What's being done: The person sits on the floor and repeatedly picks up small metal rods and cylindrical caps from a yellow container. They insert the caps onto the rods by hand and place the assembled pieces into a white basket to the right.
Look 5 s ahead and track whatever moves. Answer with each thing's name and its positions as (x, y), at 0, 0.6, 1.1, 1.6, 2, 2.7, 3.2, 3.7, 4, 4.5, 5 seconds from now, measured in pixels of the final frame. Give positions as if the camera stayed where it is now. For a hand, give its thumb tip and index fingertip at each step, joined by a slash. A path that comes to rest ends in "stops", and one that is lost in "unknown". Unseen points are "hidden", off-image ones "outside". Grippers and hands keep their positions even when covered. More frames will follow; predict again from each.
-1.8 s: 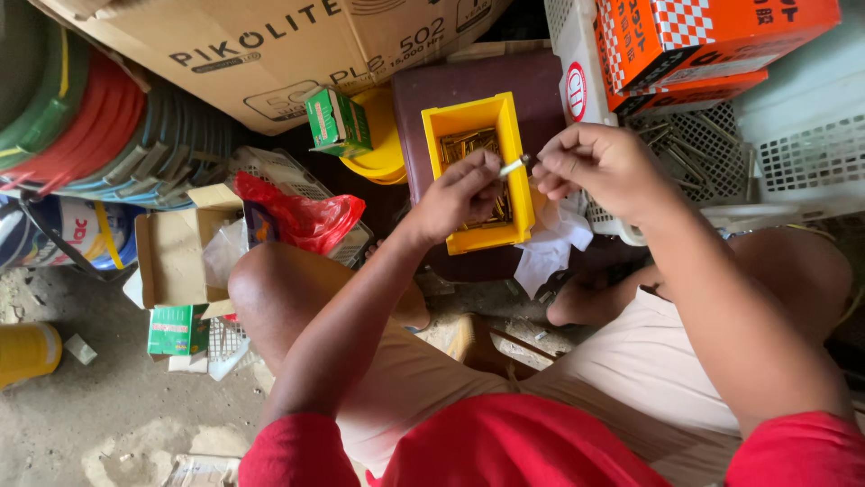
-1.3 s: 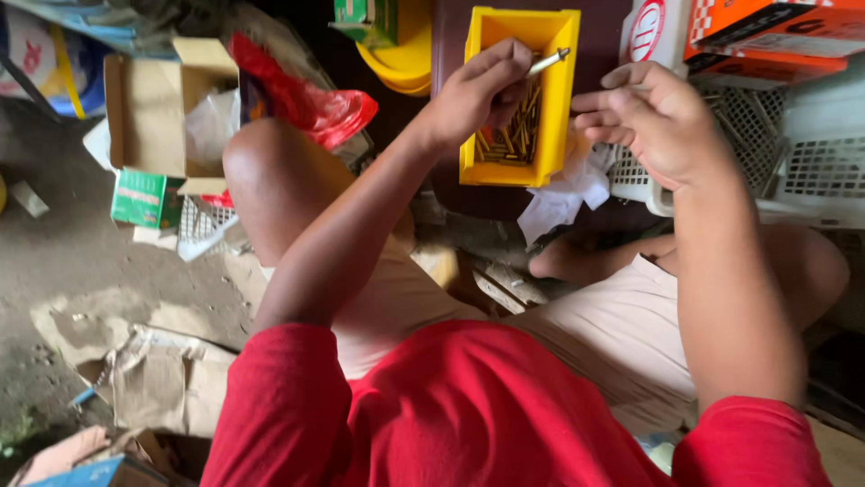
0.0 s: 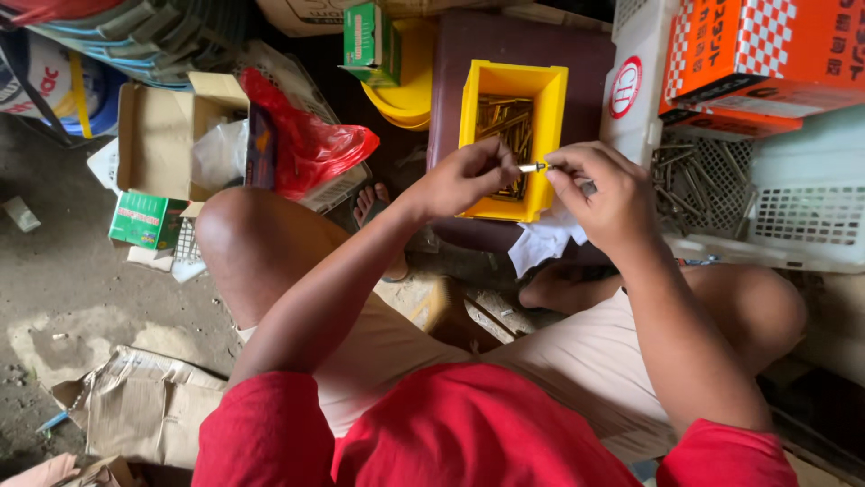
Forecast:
metal rod with sleeve: (528, 168) (517, 175) (538, 165) (538, 164) (540, 168) (532, 166) (534, 165) (534, 164) (538, 159) (666, 128) hidden
left hand: (512, 171)/(512, 174) (505, 180)/(494, 176) (526, 174)/(515, 164) (527, 172)/(518, 161) (527, 176)/(518, 163) (522, 176)/(516, 162) (523, 173)/(514, 160) (525, 171)/(516, 161) (528, 166)/(519, 156) (536, 140)/(531, 116) (495, 109)/(485, 106)
right hand: (548, 167)/(550, 157) (538, 170)/(544, 167) (583, 142)/(563, 158) (565, 149)/(565, 165) (573, 140)/(569, 183) (553, 163)/(559, 162) (553, 165)/(559, 162) (552, 162)/(558, 160) (566, 142)/(558, 157) (695, 115)/(700, 114) (729, 134)/(746, 130)

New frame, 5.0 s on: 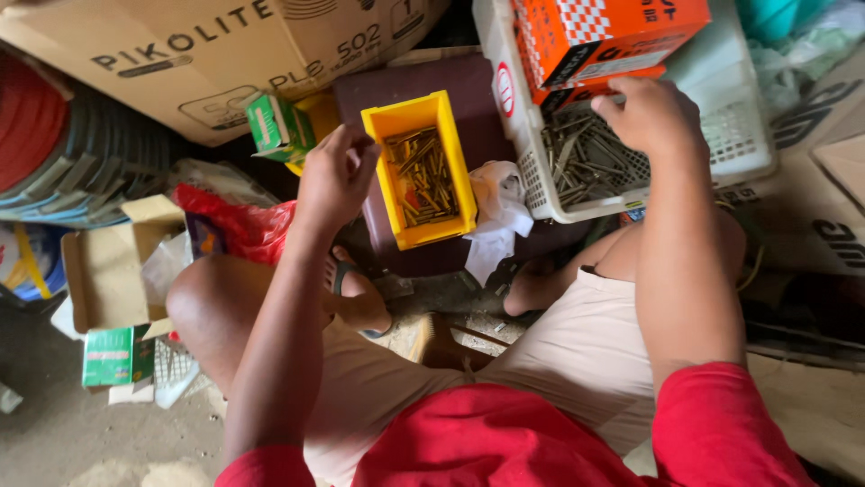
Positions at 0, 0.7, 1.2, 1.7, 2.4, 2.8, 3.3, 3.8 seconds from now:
left hand: (377, 148)/(369, 148) (347, 154)/(345, 151) (346, 154)/(340, 147) (345, 154)/(341, 148) (343, 151)/(339, 144) (342, 152)/(337, 143) (348, 155)/(342, 147) (380, 161)/(386, 155)
right hand: (595, 101)/(612, 92) (518, 127)/(515, 114) (454, 173)/(453, 163) (434, 175)/(439, 172) (430, 174)/(429, 186) (397, 136)/(402, 141) (422, 159)/(422, 166) (416, 140)/(421, 131)

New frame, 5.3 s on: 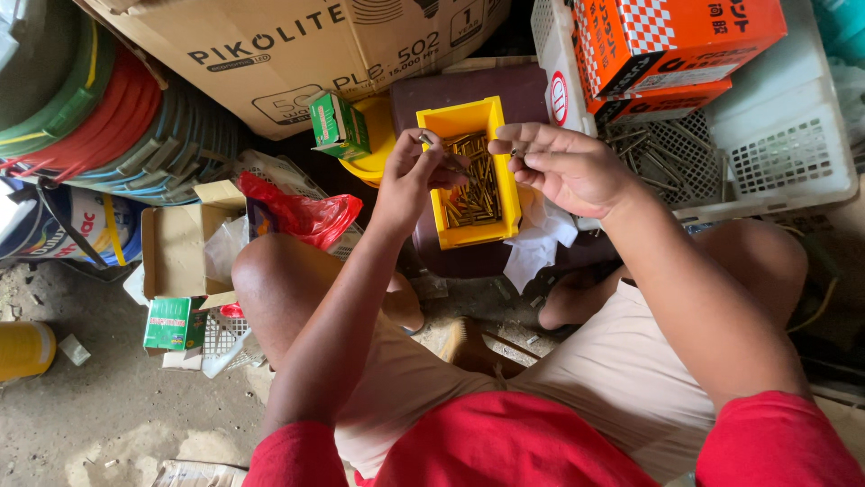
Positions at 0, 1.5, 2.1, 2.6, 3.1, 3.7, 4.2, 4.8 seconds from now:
long metal rod: (435, 146) (465, 150) (467, 144) (474, 162) (484, 174) (430, 122) (402, 119) (410, 117)
left hand: (437, 145)/(440, 140) (433, 138)/(436, 136) (433, 137)/(434, 141) (471, 161)/(482, 171) (475, 164)/(492, 181) (415, 138)/(433, 147) (389, 133)/(409, 148) (396, 133)/(413, 148)
right hand: (529, 162)/(501, 132) (530, 149)/(512, 125) (530, 144)/(531, 134) (506, 157)/(510, 143) (480, 192)/(481, 160) (501, 179)/(495, 161) (457, 193)/(455, 202) (463, 208)/(463, 214)

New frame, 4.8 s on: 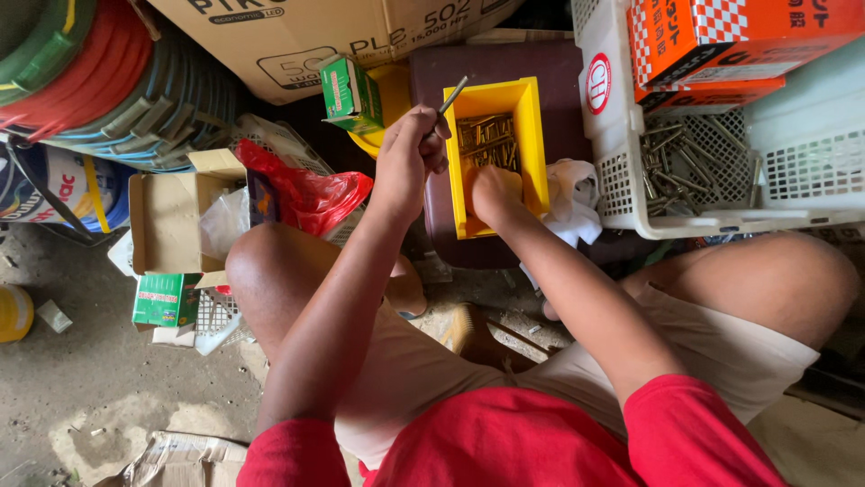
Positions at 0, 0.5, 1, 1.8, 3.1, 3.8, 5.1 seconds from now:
long metal rod: (450, 99) (451, 105) (483, 129) (503, 155) (460, 113) (464, 113) (469, 125)
cylindrical metal sleeve: hidden hidden (560, 126) (542, 146) (465, 110) (468, 110) (474, 122)
left hand: (433, 115)/(450, 134) (437, 119)/(447, 144) (465, 138)/(455, 166) (495, 152)/(497, 177) (451, 118)/(463, 138) (451, 121)/(461, 140) (456, 128)/(461, 153)
right hand: (482, 196)/(481, 201) (473, 173)/(471, 163) (570, 128)/(572, 114) (553, 151)/(557, 134) (494, 169)/(498, 180) (488, 160)/(490, 180) (504, 101)/(503, 109)

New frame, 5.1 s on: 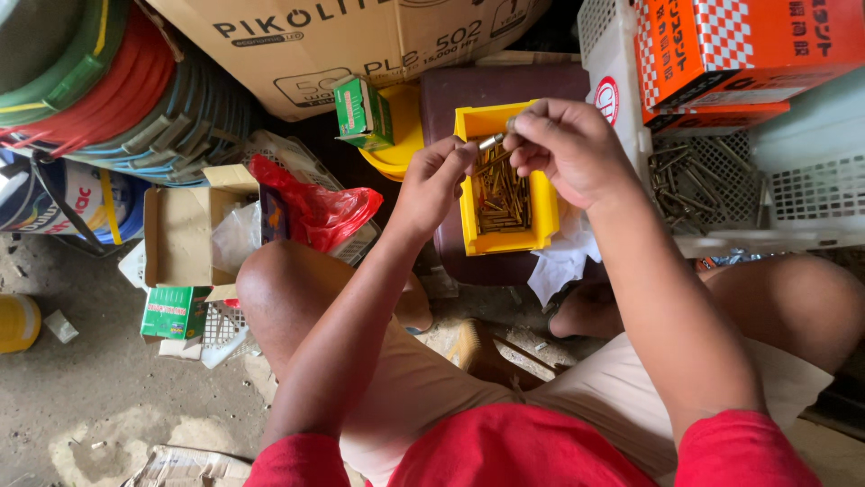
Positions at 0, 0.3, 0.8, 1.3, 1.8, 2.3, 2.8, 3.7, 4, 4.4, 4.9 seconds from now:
long metal rod: (484, 145) (481, 146) (483, 148) (464, 135) (472, 137) (473, 139) (493, 151) (530, 179) (529, 181) (531, 181) (499, 151)
cylindrical metal sleeve: (489, 142) (488, 142) (489, 146) (467, 132) (474, 136) (475, 138) (498, 148) (534, 178) (533, 180) (537, 180) (501, 150)
small metal cap: (512, 126) (503, 137) (501, 138) (473, 126) (483, 129) (484, 132) (509, 144) hidden hidden hidden hidden
left hand: (471, 147)/(475, 171) (472, 146)/(474, 174) (478, 150)/(471, 178) (453, 141)/(446, 167) (457, 143)/(460, 167) (459, 144)/(464, 167) (478, 151)/(479, 176) (516, 178)/(513, 199) (513, 181)/(510, 202) (518, 183)/(513, 196) (487, 157)/(483, 181)
right hand: (518, 122)/(517, 130) (507, 135)/(513, 142) (500, 149)/(502, 132) (489, 162)/(486, 169) (490, 229)/(495, 217) (489, 238)/(498, 220) (537, 154)/(532, 138) (558, 177)/(561, 168) (557, 181)/(558, 170) (560, 178)/(561, 169) (564, 157)/(562, 143)

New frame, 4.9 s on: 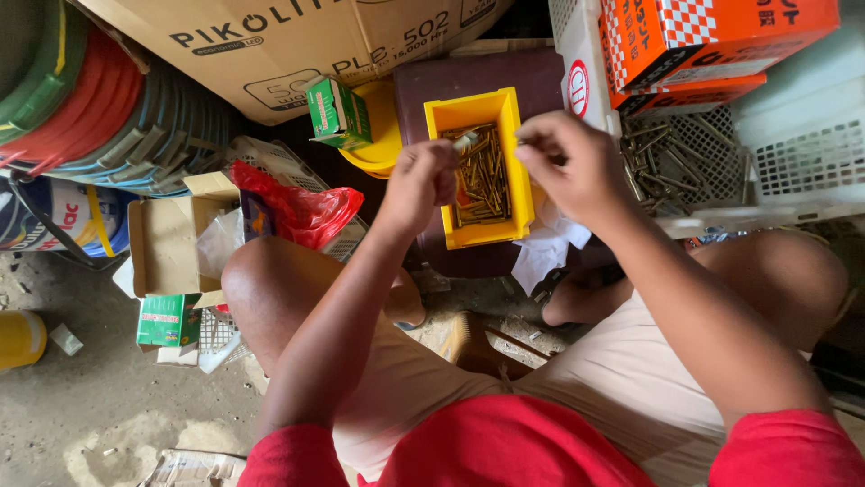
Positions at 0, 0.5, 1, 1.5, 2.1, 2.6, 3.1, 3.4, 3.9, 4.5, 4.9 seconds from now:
long metal rod: (461, 143) (427, 127) (430, 125) (427, 128) (427, 127) (444, 141) (476, 163) (483, 165) (492, 179) (488, 168) (482, 168)
cylindrical metal sleeve: (464, 142) (429, 125) (432, 123) (429, 127) (429, 125) (449, 138) (484, 163) (490, 164) (501, 179) (499, 166) (492, 166)
small metal nut: hidden hidden hidden hidden hidden hidden (502, 160) (506, 161) (519, 179) (514, 164) (508, 165)
left hand: (449, 149)/(448, 174) (417, 133)/(409, 164) (419, 131)/(410, 164) (416, 131)/(408, 164) (414, 128)/(407, 164) (430, 139)/(427, 171) (467, 163)/(462, 188) (473, 166)/(468, 184) (492, 181)/(471, 188) (483, 173)/(472, 183) (475, 178)/(471, 166)
right hand: (524, 146)/(522, 132) (473, 183)/(469, 185) (486, 177)/(490, 186) (486, 165)/(489, 177) (489, 182)/(491, 191) (478, 160)/(477, 133) (504, 163)/(505, 151) (509, 160)/(514, 151) (519, 149)/(536, 202) (518, 167)/(518, 153) (506, 165)/(511, 154)

